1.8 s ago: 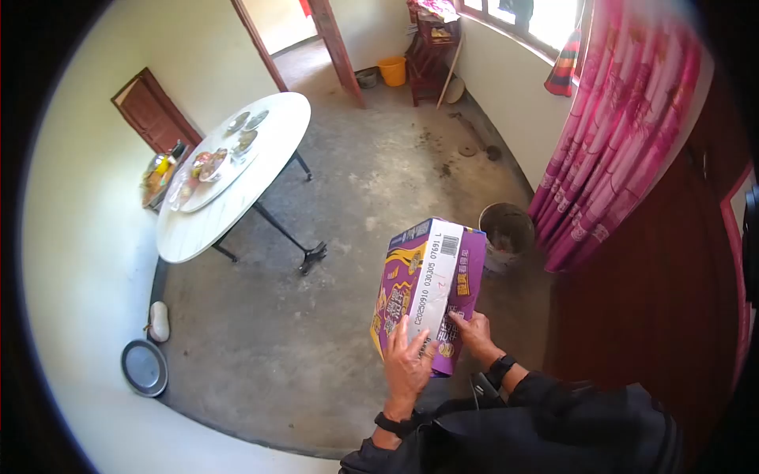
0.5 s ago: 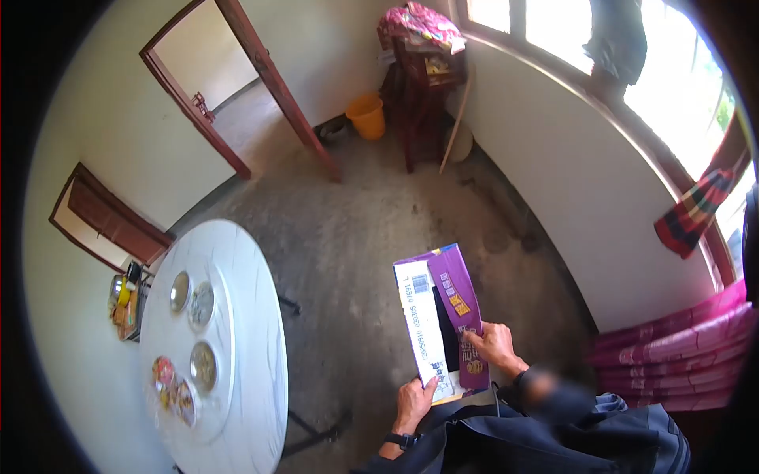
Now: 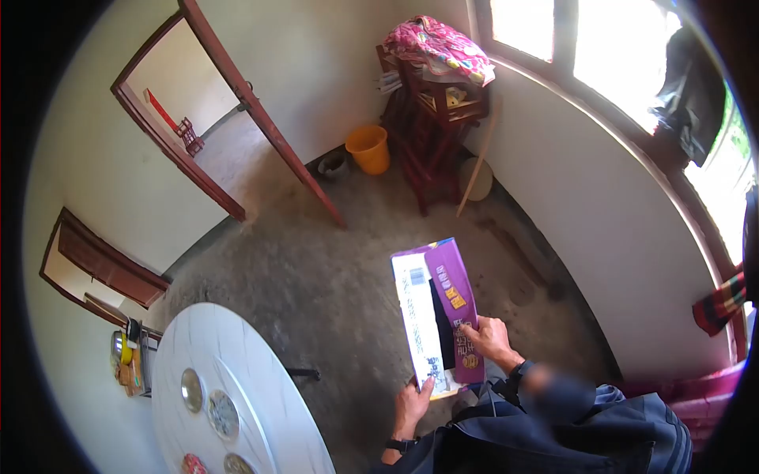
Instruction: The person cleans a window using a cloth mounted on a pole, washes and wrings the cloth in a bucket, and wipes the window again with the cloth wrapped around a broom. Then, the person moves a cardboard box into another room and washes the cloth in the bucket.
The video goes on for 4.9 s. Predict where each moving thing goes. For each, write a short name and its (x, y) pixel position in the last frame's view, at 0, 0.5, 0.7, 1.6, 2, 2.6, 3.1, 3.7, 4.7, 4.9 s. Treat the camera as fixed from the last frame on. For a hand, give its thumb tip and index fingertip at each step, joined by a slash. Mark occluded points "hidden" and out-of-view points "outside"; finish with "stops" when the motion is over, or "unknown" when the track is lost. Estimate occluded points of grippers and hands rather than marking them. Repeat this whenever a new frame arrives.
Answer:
purple and white cardboard box: (438, 318) (365, 193) (357, 157) (388, 153) (466, 174) stops
left hand: (432, 378)/(424, 376) (366, 245)/(371, 251) (354, 202)/(359, 210) (381, 177)/(383, 179) (382, 179)/(384, 184) (397, 194)/(396, 199) (453, 204)/(451, 208) (555, 250)/(552, 253) (591, 389)/(588, 387) (614, 434)/(609, 432)
right hand: (463, 324)/(468, 323) (389, 202)/(393, 196) (419, 182)/(422, 184) (478, 212)/(480, 220) (469, 211)/(468, 219) (483, 290)/(479, 295) (467, 310)/(462, 314) (441, 324)/(446, 330) outside outside

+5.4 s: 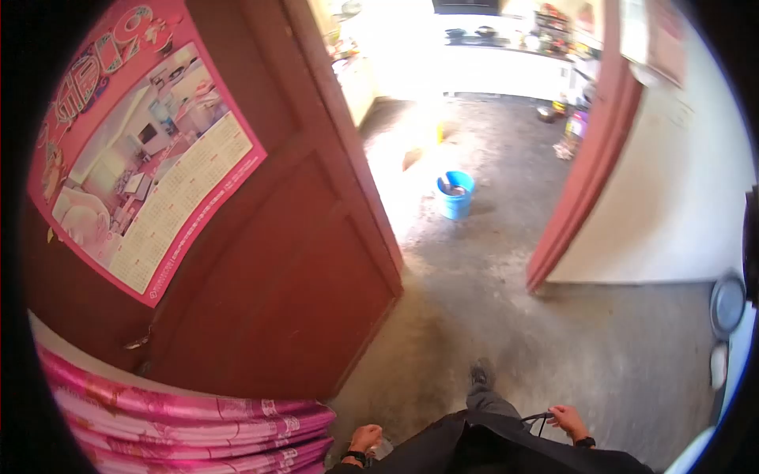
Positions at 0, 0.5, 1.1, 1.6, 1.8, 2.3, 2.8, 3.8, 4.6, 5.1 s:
left hand: (378, 429)/(380, 431) (399, 442)/(402, 445) (404, 400)/(407, 404) (458, 346)/(462, 350) (443, 320)/(446, 324) (470, 279)/(474, 283) (496, 251)/(498, 257) (528, 216)/(529, 219) (550, 223)/(550, 226) (545, 206)/(545, 211)
right hand: (550, 411)/(547, 414) (502, 298)/(500, 300) (467, 263)/(472, 266) (450, 217)/(453, 223) (462, 201)/(464, 206) (463, 171)/(464, 176) (476, 165)/(471, 169) (475, 155)/(477, 160) (502, 161)/(501, 167) (493, 147)/(491, 152)

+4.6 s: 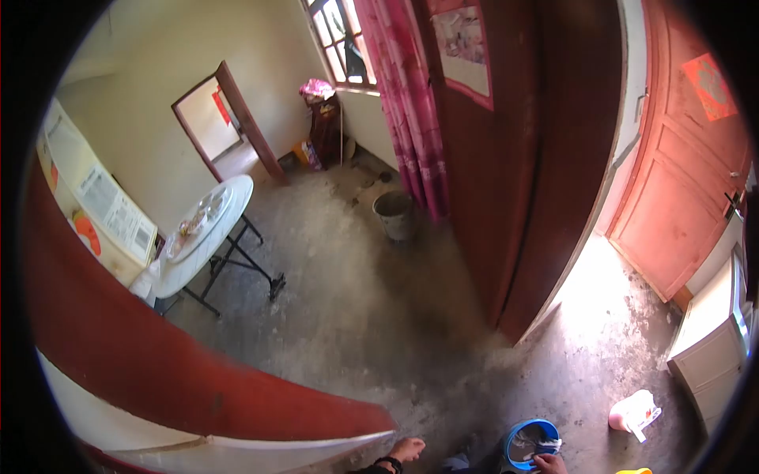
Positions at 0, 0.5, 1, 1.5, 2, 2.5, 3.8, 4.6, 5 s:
left hand: (424, 445)/(424, 447) (442, 457)/(441, 457) outside (478, 444)/(474, 443) (524, 445)/(521, 443) (542, 441)/(535, 435) (550, 443)/(545, 447) (539, 441)/(532, 440) (536, 440)/(540, 443)
right hand: (536, 459)/(533, 458) (559, 452)/(557, 451) outside (578, 451)/(575, 451) (561, 436)/(557, 437) (566, 449)/(560, 452) (546, 437)/(540, 440) (547, 437)/(538, 440) (543, 444)/(541, 443)

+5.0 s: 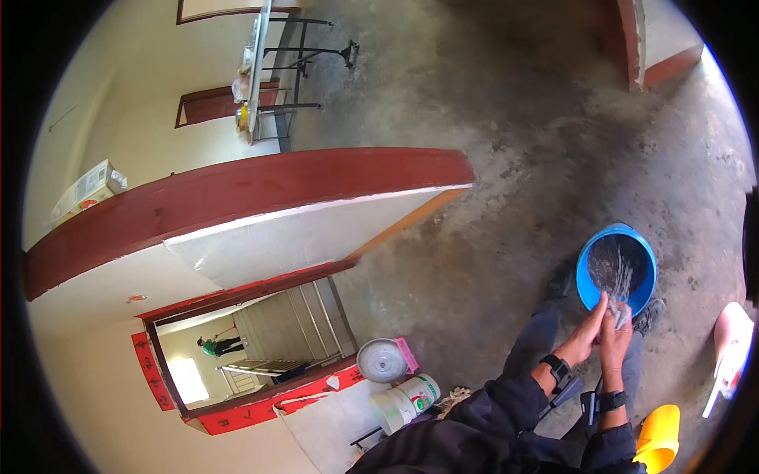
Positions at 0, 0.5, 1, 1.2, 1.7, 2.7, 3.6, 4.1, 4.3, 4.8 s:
grey cloth: (619, 310) (621, 315) (629, 309) (612, 321) (556, 327) outside (554, 449) outside hidden hidden
left hand: (605, 295)/(615, 302) (612, 297)/(621, 299) (613, 297)/(619, 302) (610, 303)/(612, 303) (553, 332)/(564, 307) outside (570, 425)/(572, 422) outside outside unknown
right hand: (611, 312)/(613, 304) (616, 310)/(618, 305) (623, 300)/(617, 304) (630, 298)/(617, 308) (583, 325)/(573, 316) outside outside unknown

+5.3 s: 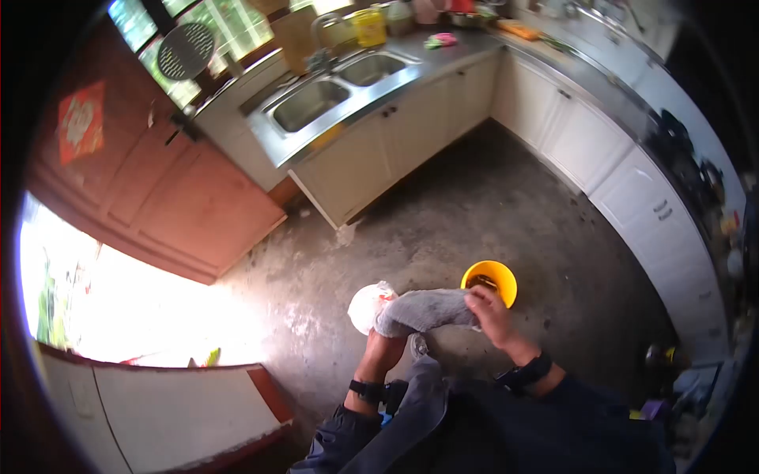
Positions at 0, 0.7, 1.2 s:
grey cloth: (425, 312) (318, 280) (298, 255)
left hand: (416, 319)/(415, 300) (296, 295)/(308, 283) (269, 252)/(276, 243)
right hand: (467, 299)/(464, 304) (335, 246)/(337, 243) (333, 232)/(336, 242)

